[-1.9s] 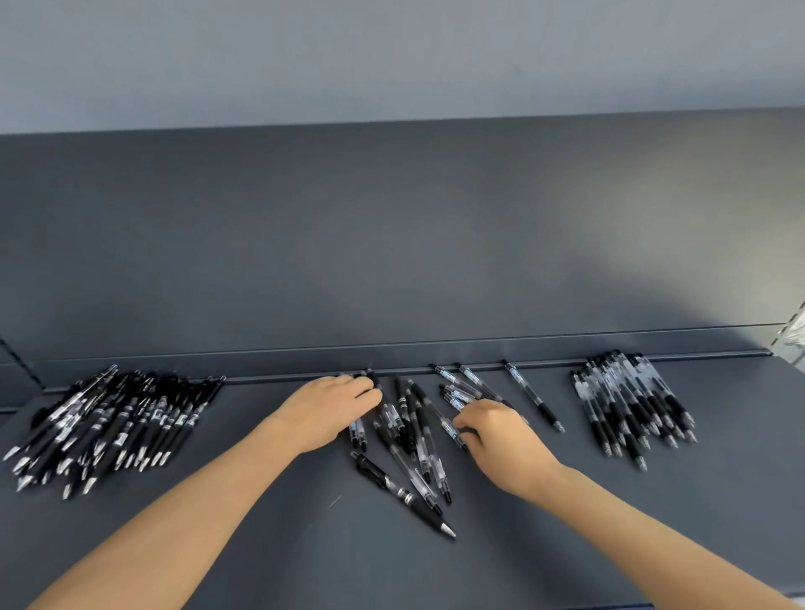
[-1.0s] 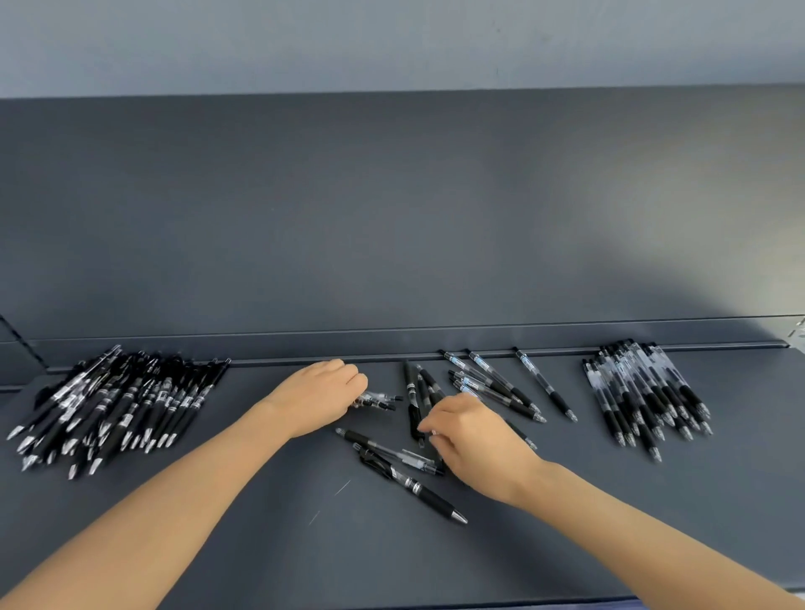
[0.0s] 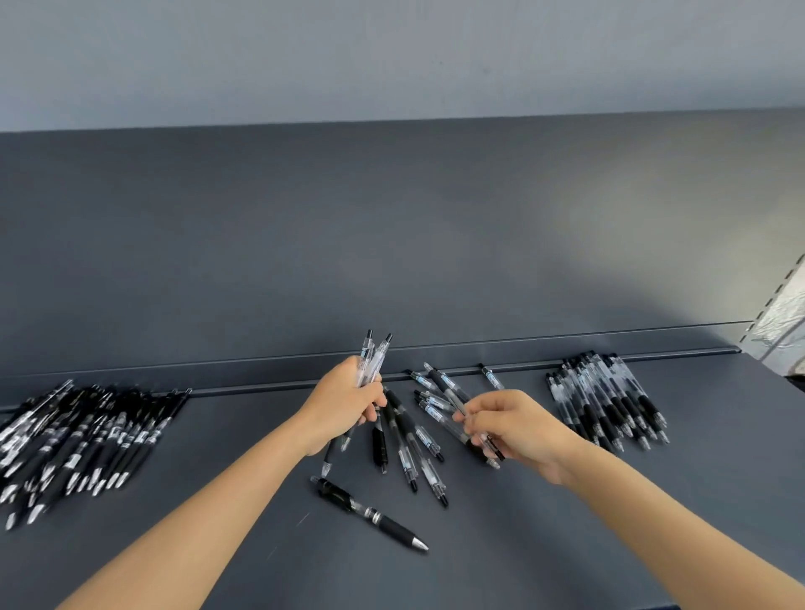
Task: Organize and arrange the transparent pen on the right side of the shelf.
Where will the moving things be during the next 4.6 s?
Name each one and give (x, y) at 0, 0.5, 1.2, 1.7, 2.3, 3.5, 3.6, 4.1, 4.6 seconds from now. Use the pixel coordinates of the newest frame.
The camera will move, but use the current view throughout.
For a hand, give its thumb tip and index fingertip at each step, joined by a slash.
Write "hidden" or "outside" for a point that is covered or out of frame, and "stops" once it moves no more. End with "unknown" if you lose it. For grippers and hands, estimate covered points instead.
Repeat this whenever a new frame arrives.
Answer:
black pen with silver tip: (370, 514) (370, 514) (370, 514) (370, 514) (370, 514) (370, 514) (370, 514) (333, 490) (196, 447)
black pen with silver band: (379, 438) (379, 438) (379, 438) (379, 438) hidden (392, 430) (373, 424) (260, 419) (126, 406)
bunch of transparent pens: (360, 394) (469, 388) (556, 406) (547, 410) hidden hidden hidden hidden hidden
transparent pen with black grip: (463, 413) (581, 350) (636, 382) hidden hidden hidden hidden hidden hidden
bunch of transparent pens: (414, 448) (414, 448) (414, 448) (414, 448) (414, 448) (414, 448) (404, 435) (433, 429) (433, 429)
left hand: (374, 387)/(377, 384) (487, 379)/(491, 372) (539, 394)/(545, 382) (495, 385)/(512, 366) (416, 403)/(429, 391) (377, 427)/(375, 421) (321, 441)/(354, 432) (255, 422)/(257, 416) (98, 431)/(120, 393)
right hand: (471, 432)/(463, 433) (572, 358)/(578, 351) (579, 362)/(606, 374) (573, 405)/(560, 405) (480, 442)/(461, 418) (433, 437)/(414, 436) (417, 446)/(400, 445) (351, 483)/(353, 492) (212, 437)/(206, 427)

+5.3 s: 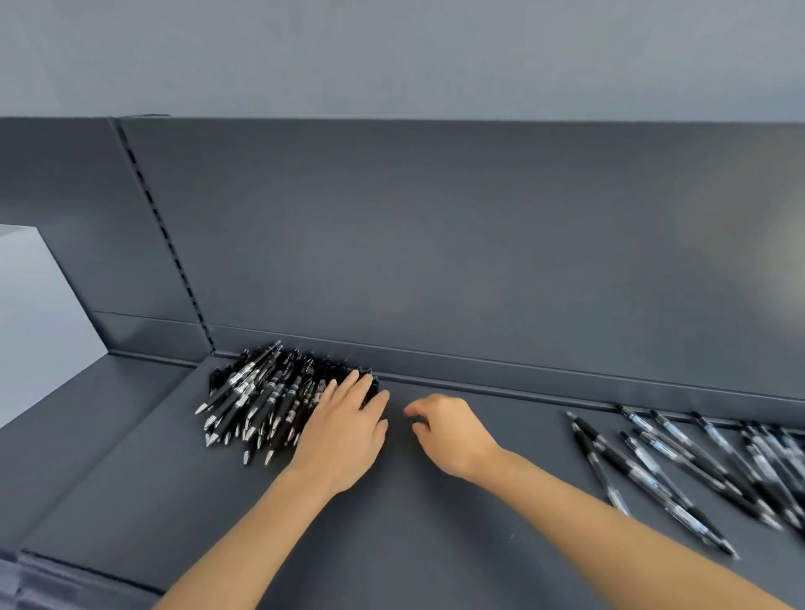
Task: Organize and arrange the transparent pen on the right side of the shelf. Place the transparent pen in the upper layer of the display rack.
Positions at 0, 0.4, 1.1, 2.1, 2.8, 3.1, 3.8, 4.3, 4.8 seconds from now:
bunch of transparent pens: (639, 478) (639, 478) (616, 503) (662, 478) (655, 472) (654, 470) (617, 431) (612, 435) (559, 481)
bunch of transparent pens: (704, 465) (704, 465) (704, 465) (722, 467) (736, 480) (738, 476) (736, 477) (699, 464) (673, 476)
left hand: (371, 446)/(371, 414) (535, 448)/(528, 413) (594, 460)/(620, 461) (664, 477)/(661, 464) (642, 463)/(631, 447) (638, 445)/(631, 438) (614, 454)/(602, 431) (626, 432)/(629, 435) (584, 453)/(582, 464)
right hand: (422, 415)/(408, 408) (578, 451)/(558, 438) (730, 477)/(694, 459) (747, 484)/(734, 489) (780, 489)/(758, 486) (770, 483)/(748, 471) (712, 460)/(771, 475) (698, 463)/(700, 469) (639, 462)/(646, 464)

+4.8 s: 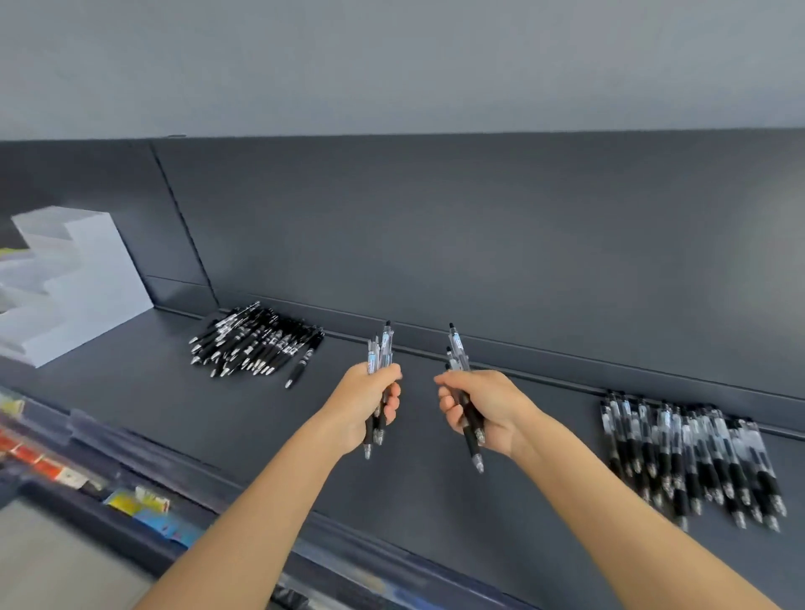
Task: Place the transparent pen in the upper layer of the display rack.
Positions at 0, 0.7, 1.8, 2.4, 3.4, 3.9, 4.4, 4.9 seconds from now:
bunch of transparent pens: (377, 390) (16, 440) outside outside (1, 239) (8, 241) outside outside
bunch of transparent pens: (464, 396) (108, 411) (25, 253) (21, 213) (11, 207) (9, 210) (21, 222) (15, 219)
transparent pen with black grip: hidden hidden hidden outside (5, 242) (11, 244) stops
left hand: (403, 375)/(398, 381) (40, 404)/(53, 417) outside outside (11, 243)/(2, 250) (18, 244)/(11, 253) (5, 246)/outside outside
right hand: (437, 382)/(439, 383) (81, 391)/(68, 410) (6, 256)/(6, 255) (6, 216)/(12, 223) (2, 209)/(1, 219) (2, 216)/(1, 224) (12, 230)/(16, 236) (7, 230)/(12, 235)

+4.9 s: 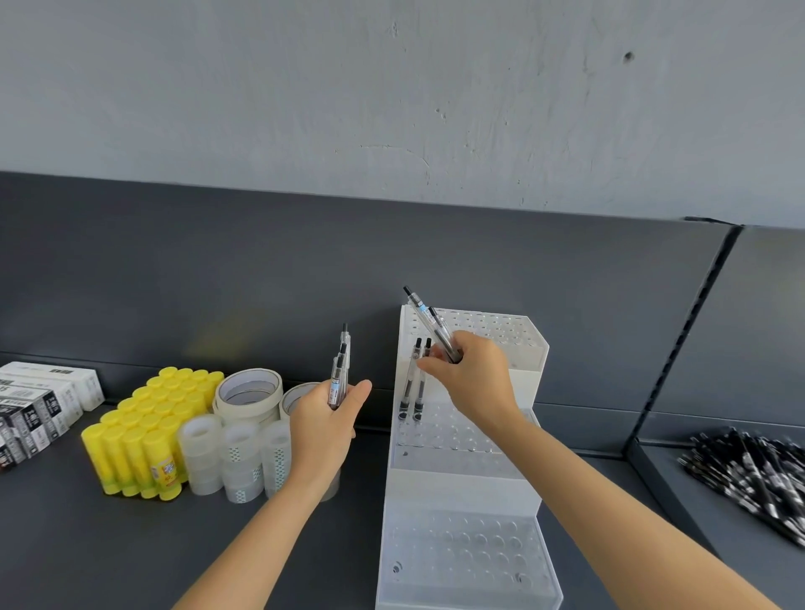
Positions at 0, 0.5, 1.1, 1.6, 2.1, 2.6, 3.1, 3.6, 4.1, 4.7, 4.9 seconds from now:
bunch of transparent pens: (338, 384) (344, 379) (346, 377) (365, 347) (412, 366) (372, 372) (392, 383) (347, 403) (345, 412) (387, 406) (388, 386)
bunch of transparent pens: (441, 336) (448, 325) (415, 310) (464, 348) (508, 331) (459, 321) (464, 319) (459, 313) (422, 346) (479, 342) (527, 323)
transparent pen with black grip: hidden hidden hidden hidden (450, 358) (437, 373) (437, 385) stops
transparent pen with black grip: hidden hidden hidden hidden hidden hidden (414, 354) (423, 357) (407, 390) stops
transparent pen with black grip: hidden hidden hidden hidden hidden hidden hidden hidden (357, 406) (425, 386) (465, 361)
left hand: (360, 379)/(348, 412) (367, 378)/(355, 407) (368, 372)/(357, 405) (397, 351)/(399, 359) (449, 384)/(440, 386) (393, 372)/(406, 388) (414, 370)/(420, 393) (361, 392)/(374, 379) (365, 389)/(368, 383) (417, 378)/(441, 383) (410, 374)/(428, 383)
right hand: (421, 355)/(442, 366) (420, 348)/(442, 347) (402, 335)/(412, 331) (435, 340)/(430, 357) (464, 325)/(472, 330) (435, 345)/(455, 354) (432, 340)/(439, 350) (429, 330)/(434, 340) (406, 370)/(420, 378) (437, 358)/(441, 350) (478, 336)/(487, 336)

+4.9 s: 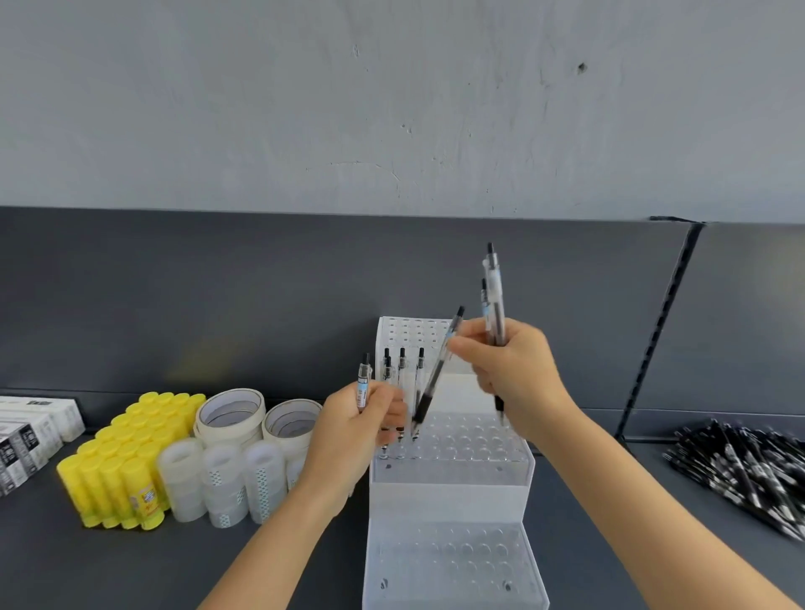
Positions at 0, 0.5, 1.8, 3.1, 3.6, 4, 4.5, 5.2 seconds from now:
bunch of transparent pens: (496, 330) (460, 339) (502, 321) (484, 360) (469, 355) (466, 353) (539, 381) (516, 374)
transparent pen with black grip: (436, 371) (434, 384) (445, 394) stops
transparent pen with black grip: hidden hidden (461, 368) (457, 398) hidden hidden hidden hidden
transparent pen with black grip: hidden hidden hidden (476, 347) (402, 302) (388, 322) (471, 370) (465, 388)
left hand: (385, 386)/(404, 395) (369, 423)/(384, 415) (417, 394)/(431, 377) (461, 317)/(467, 322) (349, 268)/(360, 270) (341, 283)/(350, 288) (471, 332)/(472, 339) (475, 344)/(460, 341)
right hand: (449, 345)/(458, 345) (436, 362)/(439, 361) (470, 342)/(470, 338) (465, 371)/(495, 390) (458, 364)/(468, 375) (448, 364)/(460, 373) (537, 350)/(512, 359) (522, 356)/(518, 358)

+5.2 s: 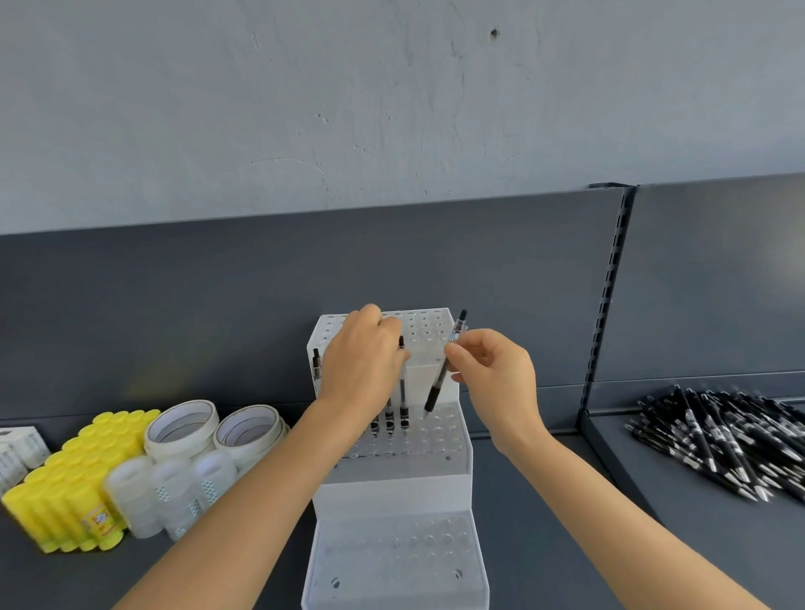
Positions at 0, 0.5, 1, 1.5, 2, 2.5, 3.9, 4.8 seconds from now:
bunch of transparent pens: (445, 362) (420, 383) (421, 383) (418, 386) (418, 386) (418, 386) hidden hidden
left hand: (405, 336)/(393, 334) (397, 340)/(390, 349) (370, 359)/(366, 345) (380, 416)/(371, 375) (567, 478)/(566, 405) (784, 498)/(732, 430) outside outside
right hand: (452, 344)/(448, 346) (419, 368)/(418, 371) (421, 368)/(430, 382) (429, 392)/(446, 380) (600, 475)/(621, 428) outside outside outside

